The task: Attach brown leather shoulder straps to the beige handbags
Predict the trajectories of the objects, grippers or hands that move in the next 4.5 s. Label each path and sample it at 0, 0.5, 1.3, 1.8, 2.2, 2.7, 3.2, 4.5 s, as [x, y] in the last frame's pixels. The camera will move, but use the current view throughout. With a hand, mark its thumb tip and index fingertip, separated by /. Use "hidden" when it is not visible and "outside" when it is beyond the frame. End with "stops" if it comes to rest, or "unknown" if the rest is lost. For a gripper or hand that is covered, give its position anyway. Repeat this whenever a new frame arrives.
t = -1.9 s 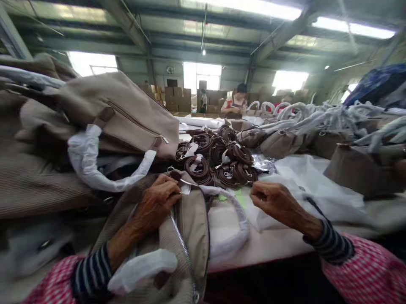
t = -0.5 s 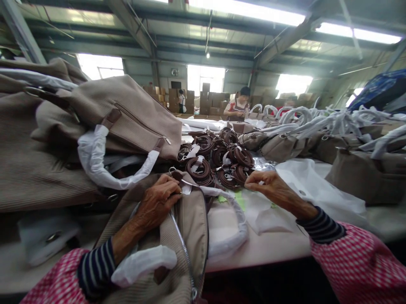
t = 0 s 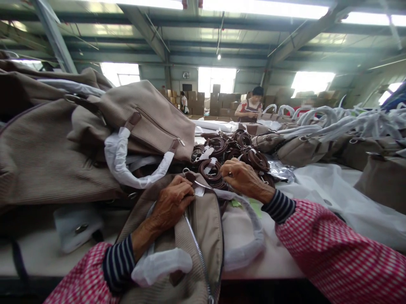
beige handbag with wrapped handles: [181, 243] [181, 244] [180, 249] [181, 250] [181, 250] [182, 253] [178, 256] [179, 258]
coiled brown leather strap: hidden hidden [262, 198] [263, 200] [262, 203] [268, 207] [253, 231] [248, 231]
right hand: [226, 177]/[224, 180] [225, 177]/[227, 185] [267, 192]/[269, 199] [266, 189]/[267, 194] [250, 184]/[247, 184] [261, 181]/[261, 185] [207, 202]/[212, 208] [205, 199]/[208, 204]

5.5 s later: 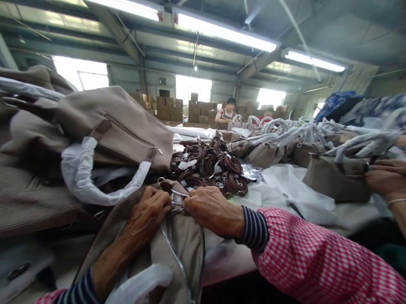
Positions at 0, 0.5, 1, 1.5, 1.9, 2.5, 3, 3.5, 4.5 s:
beige handbag with wrapped handles: [159, 249] [164, 250] [156, 265] [157, 267] [156, 269] [156, 269] [157, 272] [155, 269] [159, 267]
coiled brown leather strap: [223, 230] [223, 229] [213, 233] [211, 235] [213, 234] [219, 232] [218, 224] [185, 225] hidden
left hand: [168, 204]/[168, 208] [165, 192]/[167, 198] [171, 199]/[172, 201] [171, 202]/[171, 206] [171, 205]/[173, 207] [172, 202]/[172, 203] [168, 245]/[175, 250] [170, 232]/[164, 248] [172, 208]/[183, 212]
right hand: [191, 212]/[192, 214] [185, 192]/[188, 198] [174, 191]/[177, 197] [168, 197]/[176, 206] [171, 202]/[177, 208] [179, 198]/[183, 203] [221, 246]/[217, 241] [198, 236]/[197, 240] [179, 246]/[165, 259]

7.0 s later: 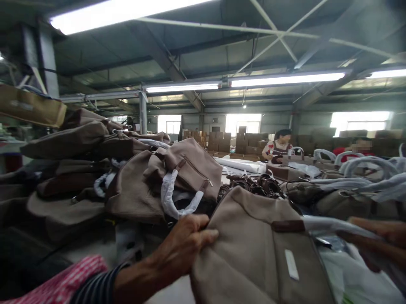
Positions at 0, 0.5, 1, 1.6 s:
thin black cord: hidden hidden [174, 251] [144, 242]

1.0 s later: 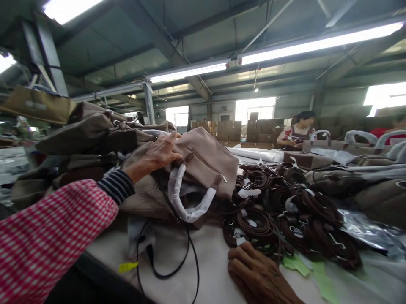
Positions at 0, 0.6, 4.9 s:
beige handbag with wrapped handles: [206, 165] [206, 165] [233, 248]
thin black cord: [184, 249] [150, 241] [111, 265]
left hand: [178, 157]/[179, 139] [134, 154]/[134, 151] [226, 219]/[226, 202]

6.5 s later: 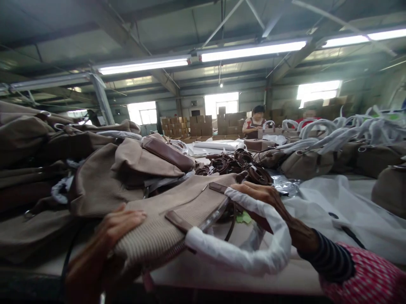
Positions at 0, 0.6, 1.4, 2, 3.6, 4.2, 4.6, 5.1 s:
beige handbag with wrapped handles: [184, 218] [196, 237] [193, 238] [190, 245] [196, 211] [197, 234] [194, 233] [195, 204]

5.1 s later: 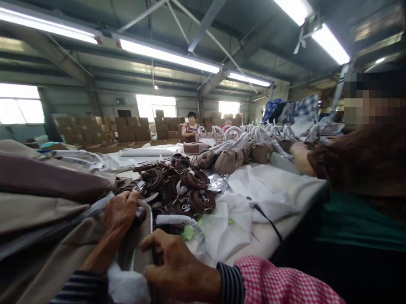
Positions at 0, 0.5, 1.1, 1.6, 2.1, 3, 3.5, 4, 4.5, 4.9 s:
beige handbag with wrapped handles: [108, 253] [136, 228] [116, 285] outside outside outside outside outside outside outside
left hand: [138, 188]/[138, 200] [140, 189]/[137, 184] [163, 243]/[159, 241] [128, 256]/[114, 276] [128, 264]/[121, 279] [121, 244]/[109, 263] [136, 256]/[137, 247] [121, 251]/[123, 247] [117, 248]/[124, 245] [117, 247]/[119, 249]
right hand: [144, 275]/[140, 246] [156, 243]/[160, 228] [160, 241]/[156, 245] [161, 247]/[159, 241] [149, 249]/[148, 256] [137, 230]/[135, 226] [128, 222]/[121, 222] [136, 234]/[129, 237] unknown

